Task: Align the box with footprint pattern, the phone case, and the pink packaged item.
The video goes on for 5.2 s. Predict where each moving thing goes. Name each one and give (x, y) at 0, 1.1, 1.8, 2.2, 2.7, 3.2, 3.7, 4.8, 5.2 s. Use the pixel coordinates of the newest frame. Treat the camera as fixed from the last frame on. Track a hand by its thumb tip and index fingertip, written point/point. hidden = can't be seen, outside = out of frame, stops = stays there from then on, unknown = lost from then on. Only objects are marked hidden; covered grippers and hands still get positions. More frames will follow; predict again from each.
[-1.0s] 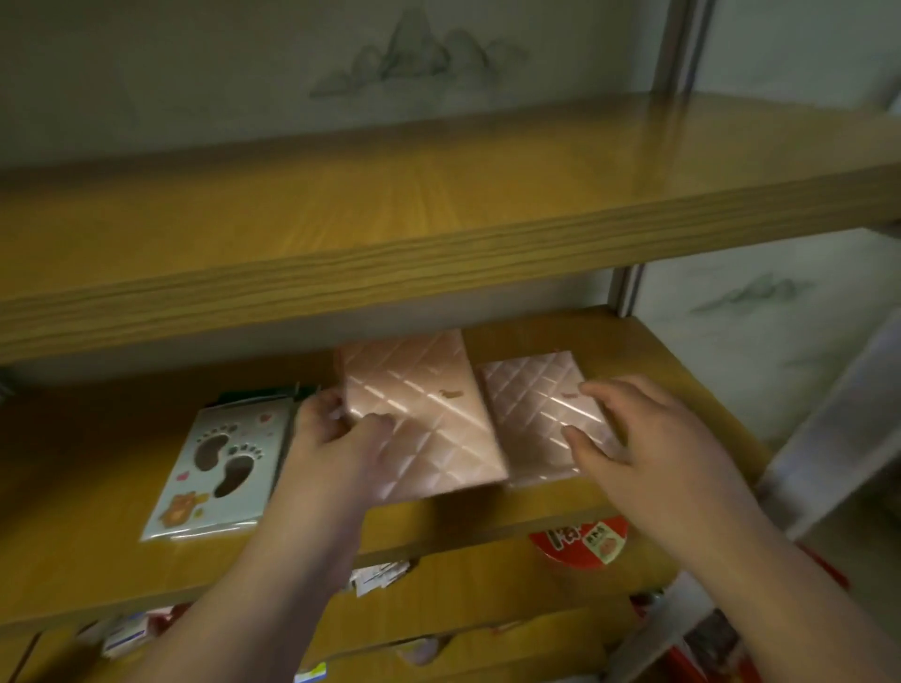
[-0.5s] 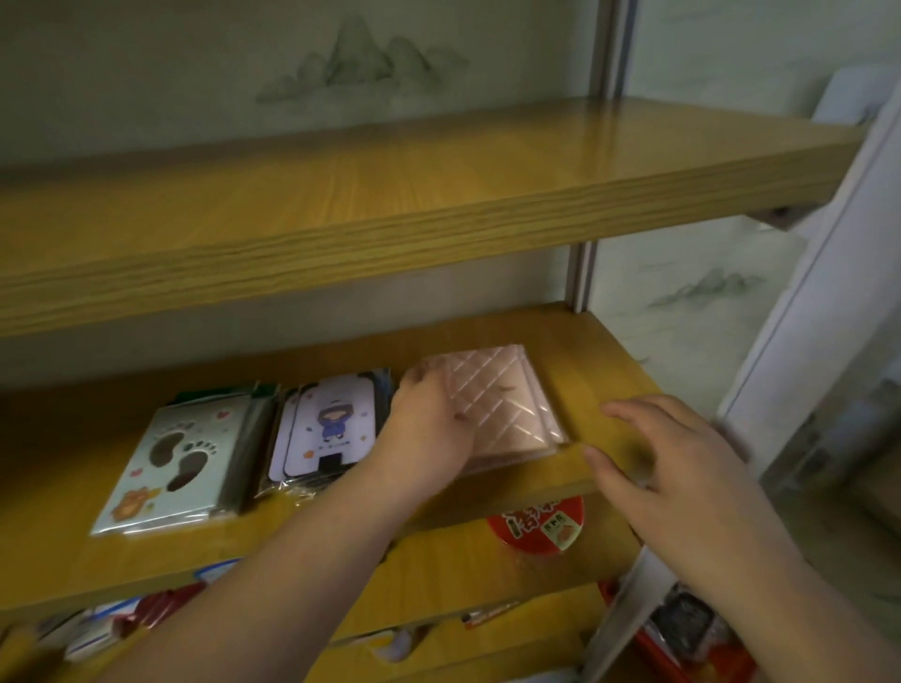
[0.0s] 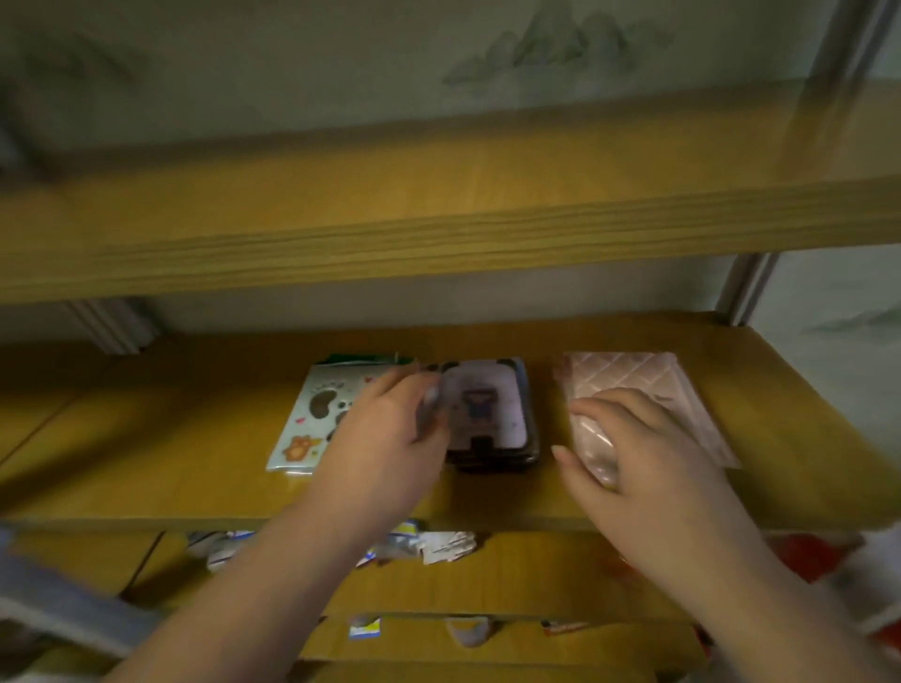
stack of footprint-pattern boxes: (338, 414) (328, 416) (310, 396) (308, 407) (319, 418) (299, 419) stops
left hand: (443, 403)/(448, 371) (303, 392)/(321, 395) (271, 431)/(269, 369) (278, 411)/(268, 413) (315, 404)/(304, 368) (473, 415)/(469, 382) (472, 399)/(461, 402) (463, 401)/(444, 417) (473, 399)/(459, 372)
right hand: (553, 449)/(556, 396) (304, 438)/(352, 378) (284, 424)/(306, 369) (294, 404)/(302, 415) (375, 393)/(402, 364) (478, 402)/(498, 383) (475, 412)/(497, 375) (457, 390)/(464, 391) (499, 375)/(528, 364)

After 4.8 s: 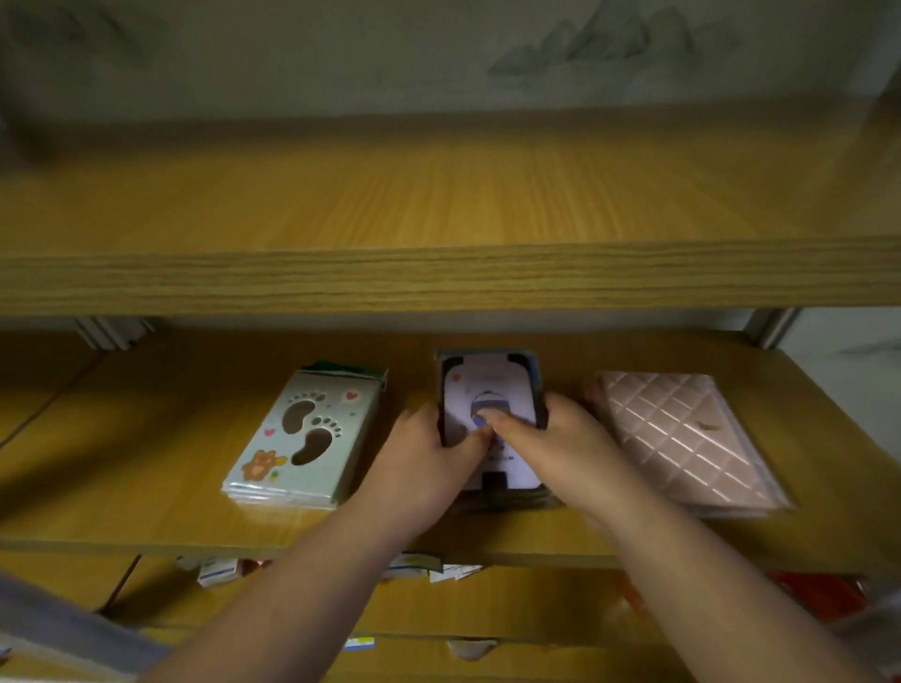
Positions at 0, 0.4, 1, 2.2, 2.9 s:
pink quilted packaged item: (686, 439) (686, 439) (666, 428) (706, 409) (696, 430)
left hand: (492, 425)/(469, 441) (512, 429)/(488, 393) (730, 465)/(699, 423) (734, 427)/(688, 374) (716, 406)/(648, 403)
right hand: (488, 413)/(494, 414) (539, 403)/(564, 387) (693, 441)/(701, 431) (773, 423)/(773, 388) (743, 417)/(758, 451)

